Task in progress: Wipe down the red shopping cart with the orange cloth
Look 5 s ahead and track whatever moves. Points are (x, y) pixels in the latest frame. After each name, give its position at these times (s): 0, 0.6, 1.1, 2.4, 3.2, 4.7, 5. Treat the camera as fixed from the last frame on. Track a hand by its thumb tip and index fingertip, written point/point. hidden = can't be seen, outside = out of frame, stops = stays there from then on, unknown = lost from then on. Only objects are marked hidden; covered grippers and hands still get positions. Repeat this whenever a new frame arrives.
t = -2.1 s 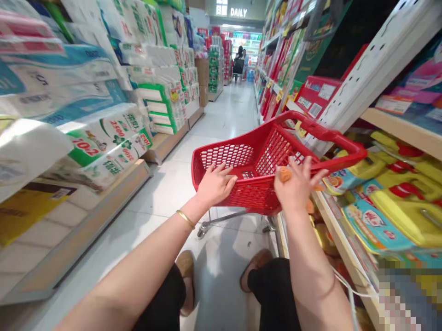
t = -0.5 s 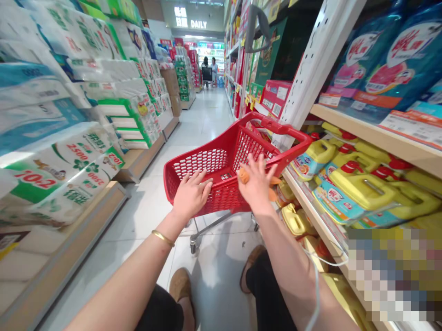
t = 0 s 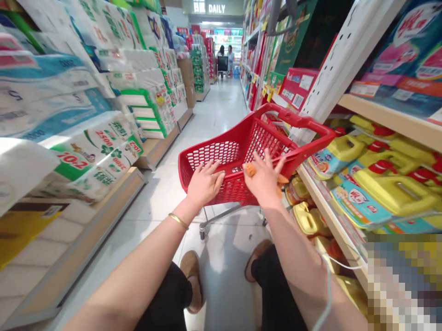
red shopping cart: (243, 161) (243, 158) (240, 158) (238, 156) (236, 160) (218, 153) (214, 153)
orange cloth: (251, 170) (237, 176) (249, 170) (223, 183) (241, 176) (239, 183) (250, 178)
left hand: (223, 176)/(225, 173) (223, 174)/(224, 174) (225, 173)/(225, 173) (204, 164)/(207, 159) (208, 172)/(210, 169) (223, 177)/(224, 171) (215, 178)/(217, 164)
right hand: (248, 167)/(247, 166) (232, 172)/(233, 171) (244, 167)/(243, 162) (220, 180)/(218, 176) (234, 174)/(233, 171) (235, 179)/(232, 174) (245, 175)/(242, 170)

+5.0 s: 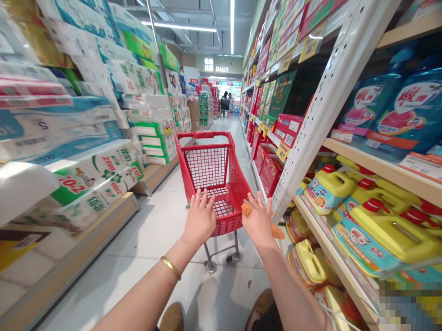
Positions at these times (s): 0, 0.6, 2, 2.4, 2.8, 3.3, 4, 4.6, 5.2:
red shopping cart: (213, 184) (212, 187) (212, 184) (213, 184) (210, 186) (218, 192) (222, 192) (227, 194) (222, 189)
orange cloth: (247, 211) (239, 214) (249, 214) (251, 216) (259, 209) (257, 202) (257, 202) (247, 202) (235, 203)
left hand: (212, 210)/(215, 195) (213, 202)/(213, 190) (232, 206)/(236, 196) (220, 196)/(222, 187) (231, 200)/(235, 193) (224, 195)/(224, 188) (217, 191)/(214, 183) (225, 200)/(226, 186) (229, 202)/(229, 188)
right hand: (242, 208)/(239, 202) (233, 211)/(229, 205) (244, 209)/(242, 200) (247, 209)/(245, 200) (258, 205)/(256, 197) (254, 197)/(254, 191) (253, 196)/(252, 190) (243, 195)/(244, 187) (236, 197)/(237, 186)

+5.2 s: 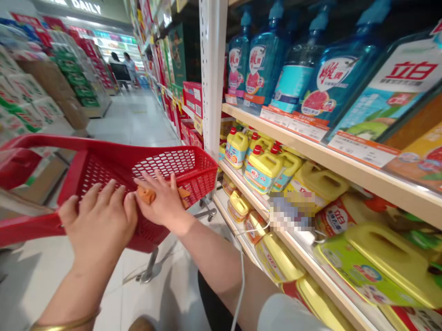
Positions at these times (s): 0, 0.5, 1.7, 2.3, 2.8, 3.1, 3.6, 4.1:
red shopping cart: (114, 188) (123, 189) (128, 190) (129, 192) (128, 191) (130, 190) stops
orange cloth: (146, 195) (147, 195) (167, 183) (190, 181) (177, 182) (183, 179) (197, 173) (208, 172)
left hand: (131, 198)/(127, 183) (136, 199)/(130, 180) (134, 200)/(130, 181) (137, 199)/(127, 180) (139, 199)/(128, 179) (142, 199)/(131, 179) (148, 199)/(133, 180) (151, 199)/(130, 181)
right hand: (144, 188)/(144, 176) (144, 189)/(146, 175) (161, 182)/(159, 174) (185, 174)/(186, 167) (171, 179)/(170, 171) (174, 176)/(177, 167) (188, 171)/(192, 164) (198, 169)/(201, 163)

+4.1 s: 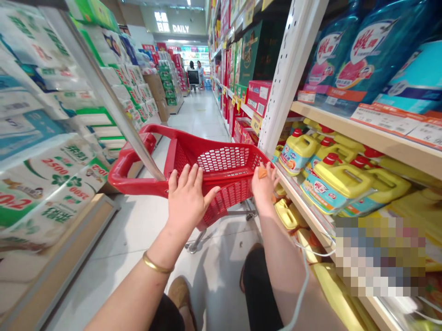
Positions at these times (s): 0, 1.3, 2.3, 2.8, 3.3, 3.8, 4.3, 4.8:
orange cloth: (262, 173) (214, 182) (227, 180) (241, 176) (235, 177) (251, 174) (259, 173) (266, 175)
right hand: (253, 169)/(256, 163) (212, 178)/(211, 167) (222, 175)/(221, 165) (234, 172)/(236, 163) (229, 173)/(230, 165) (245, 169)/(247, 162) (252, 168)/(255, 161) (260, 168)/(263, 162)

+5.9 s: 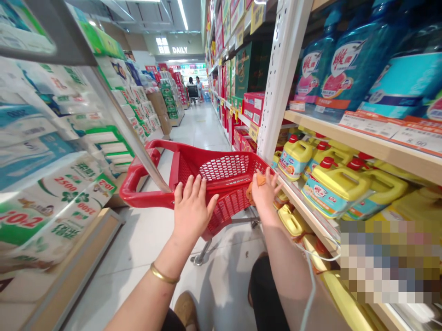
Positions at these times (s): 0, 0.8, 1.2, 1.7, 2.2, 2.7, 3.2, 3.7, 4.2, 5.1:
orange cloth: (258, 182) (218, 191) (243, 182) (254, 182) (255, 183) (247, 190) (248, 191) (244, 193) (244, 192) (214, 191)
right hand: (252, 176)/(252, 170) (217, 187)/(215, 177) (237, 180)/(237, 173) (247, 178)/(247, 173) (248, 177)/(250, 172) (245, 177)/(246, 172) (249, 176)/(251, 171) (244, 178)/(245, 174) (247, 178)/(247, 173) (213, 187)/(210, 179)

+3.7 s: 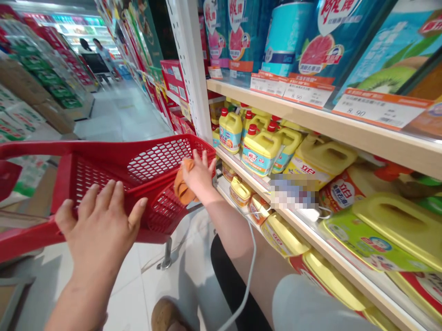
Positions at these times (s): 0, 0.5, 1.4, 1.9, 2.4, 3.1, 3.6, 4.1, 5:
orange cloth: (184, 181) (185, 179) (140, 191) (154, 185) (169, 175) (156, 183) (155, 185) (157, 184) (201, 167)
right hand: (179, 165)/(181, 160) (182, 164)/(184, 158) (134, 188)/(130, 179) (148, 179)/(146, 169) (161, 173)/(162, 164) (151, 180)/(147, 172) (148, 181)/(147, 172) (149, 180)/(148, 172) (197, 159)/(198, 152)

